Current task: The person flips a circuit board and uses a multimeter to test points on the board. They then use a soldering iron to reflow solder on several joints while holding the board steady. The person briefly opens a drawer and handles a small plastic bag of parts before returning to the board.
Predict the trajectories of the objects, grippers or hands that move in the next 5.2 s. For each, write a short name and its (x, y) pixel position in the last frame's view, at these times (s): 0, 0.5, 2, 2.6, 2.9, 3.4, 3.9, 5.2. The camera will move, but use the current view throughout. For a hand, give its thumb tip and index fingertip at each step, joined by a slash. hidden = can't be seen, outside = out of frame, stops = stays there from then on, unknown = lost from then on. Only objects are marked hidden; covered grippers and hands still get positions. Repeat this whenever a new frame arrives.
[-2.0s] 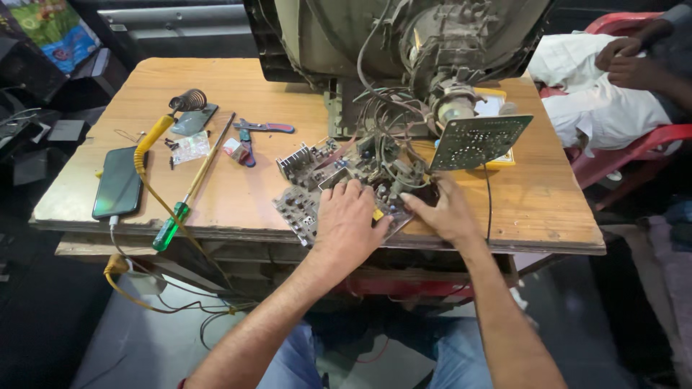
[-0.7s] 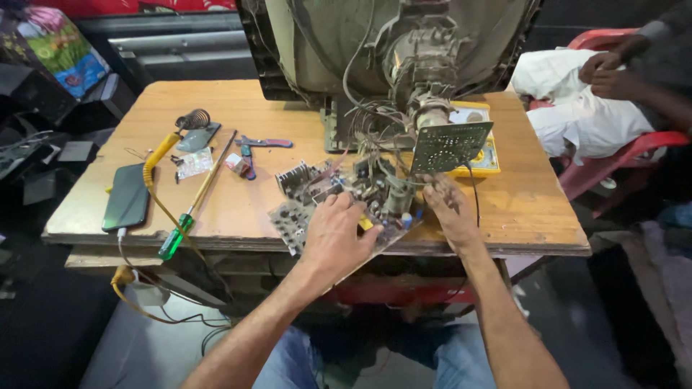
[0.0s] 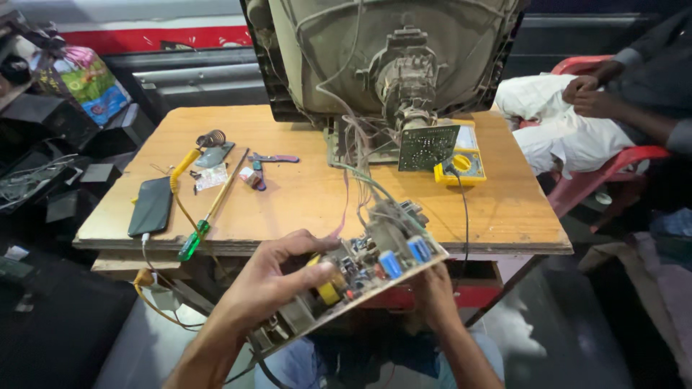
large green circuit board: (348, 281) (351, 249) (389, 220) (378, 229) (369, 230) (348, 226) hidden (338, 224)
left hand: (329, 270)/(338, 251) (293, 236)/(315, 233) (340, 210)/(350, 206) (303, 209)/(326, 202) (309, 210)/(328, 204) (298, 209)/(315, 207) unknown
right hand: (417, 252)/(406, 251) (422, 228)/(412, 230) (451, 173)/(453, 169) (473, 182)/(479, 174) (497, 259)/(499, 260) (474, 286)/(476, 280) (522, 347)/(523, 353) (497, 362)/(498, 360)

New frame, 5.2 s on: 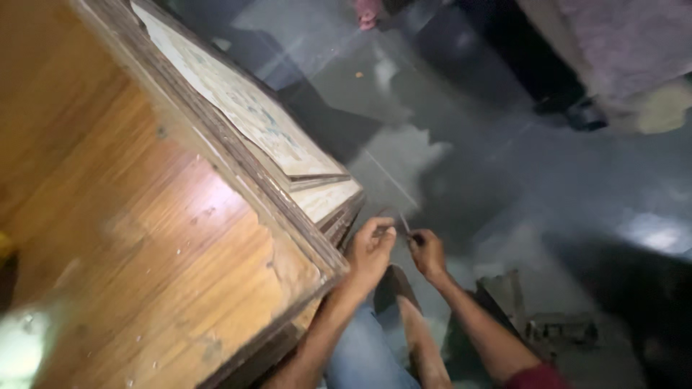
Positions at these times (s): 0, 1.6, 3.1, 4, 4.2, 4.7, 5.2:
red test probe with lead: (391, 225) outside outside outside outside outside outside
right hand: (400, 228)/(401, 222) (488, 175)/(492, 169) unknown

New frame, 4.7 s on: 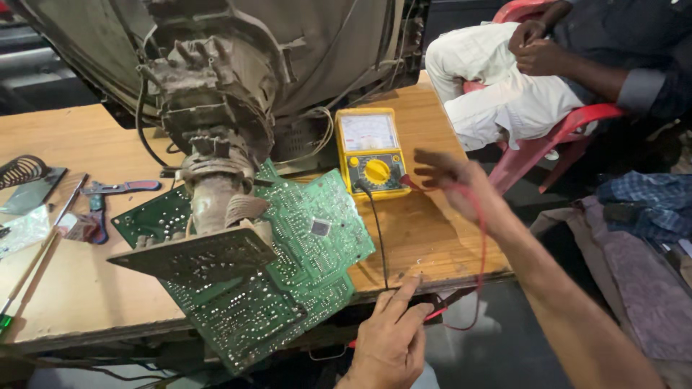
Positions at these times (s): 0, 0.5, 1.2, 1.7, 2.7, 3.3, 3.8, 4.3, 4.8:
yellow analog multimeter: (372, 153) (369, 156) (367, 140) stops
red test probe with lead: (389, 332) (385, 332) (392, 327) (400, 326) (359, 387) (369, 355) (367, 356) (366, 342) (348, 358)
left hand: (418, 328)/(428, 307) (417, 330)/(427, 307) (415, 327)/(428, 304) (416, 328)/(426, 308) (401, 388)/(400, 379) (386, 345)/(383, 316) (389, 339)/(396, 328) (387, 338)/(396, 321) (371, 344)/(379, 330)
right hand: (432, 176)/(416, 151) (384, 160)/(383, 152) (384, 146)/(385, 110) (382, 153)/(377, 137) (388, 312)/(385, 259) (429, 342)/(433, 320) (409, 321)/(400, 304) (405, 315)/(393, 303) (413, 305)/(409, 296)

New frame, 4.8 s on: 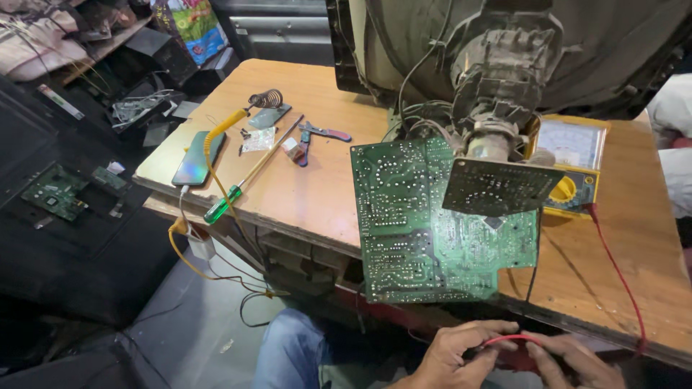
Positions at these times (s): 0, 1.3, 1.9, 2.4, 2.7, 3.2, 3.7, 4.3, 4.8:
red test probe with lead: (467, 351) outside outside (390, 371) (391, 375) outside outside outside (409, 360)
left hand: (495, 352)/(509, 345) outside/(499, 382) outside/(477, 385) (428, 359)/(442, 337) (427, 362)/(442, 342) outside/(457, 348) outside outside outside/(433, 343)
right hand: (536, 348)/(535, 336) (545, 365)/(526, 353) outside/(465, 382) outside outside outside outside outside (552, 377)/(556, 361)

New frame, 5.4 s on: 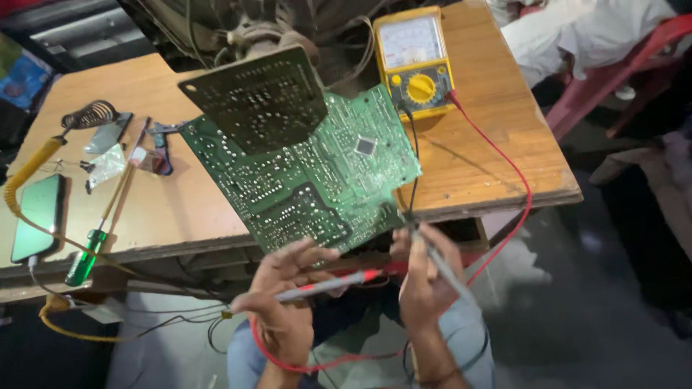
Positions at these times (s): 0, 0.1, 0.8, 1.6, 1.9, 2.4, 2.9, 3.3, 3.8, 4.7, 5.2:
red test probe with lead: (324, 286) (347, 271) (368, 291) (347, 257) (350, 255) (349, 254) (350, 251) (350, 249) stops
gray test probe with black lead: (441, 265) (421, 279) (417, 278) (417, 267) (418, 265) (421, 265) (419, 263) stops
left hand: (237, 309)/(309, 242) (288, 304)/(329, 251) (379, 292)/(382, 267) (362, 249)/(360, 238) (364, 247)/(364, 225) (365, 244)/(365, 227) (365, 240)/(365, 225) stops
right hand: (418, 243)/(424, 228) (409, 263)/(414, 243) (403, 260)/(405, 238) (392, 238)/(398, 232) (394, 236)/(401, 230) stops

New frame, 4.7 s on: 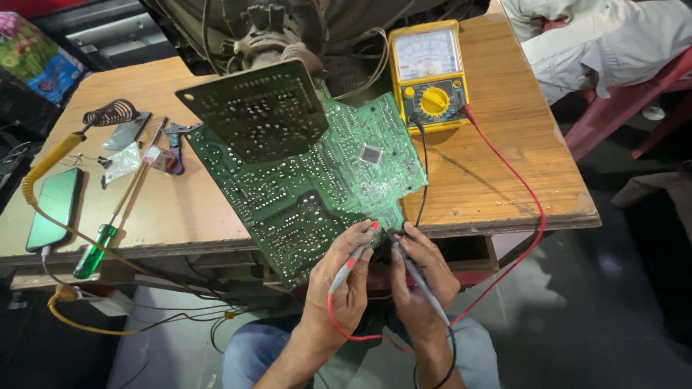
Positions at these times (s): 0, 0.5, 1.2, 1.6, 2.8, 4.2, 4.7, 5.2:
red test probe with lead: (353, 260) (352, 261) (352, 261) (352, 262) (348, 269) (371, 311) (457, 344) hidden
gray test probe with black lead: (421, 282) (422, 278) (421, 276) (421, 276) (430, 265) (408, 350) (470, 356) hidden
left hand: (367, 252)/(368, 236) (368, 252)/(369, 237) (368, 252)/(369, 235) (368, 253)/(369, 236) (366, 258)/(367, 246) (370, 335)/(366, 313) (263, 289)/(270, 282) (158, 150)/(146, 130)
right hand: (397, 249)/(404, 242) (398, 247)/(404, 241) (397, 246)/(402, 239) (396, 246)/(402, 238) (400, 241)/(405, 231) (386, 310)/(370, 290) (450, 332)/(453, 323) (463, 384)/(464, 371)

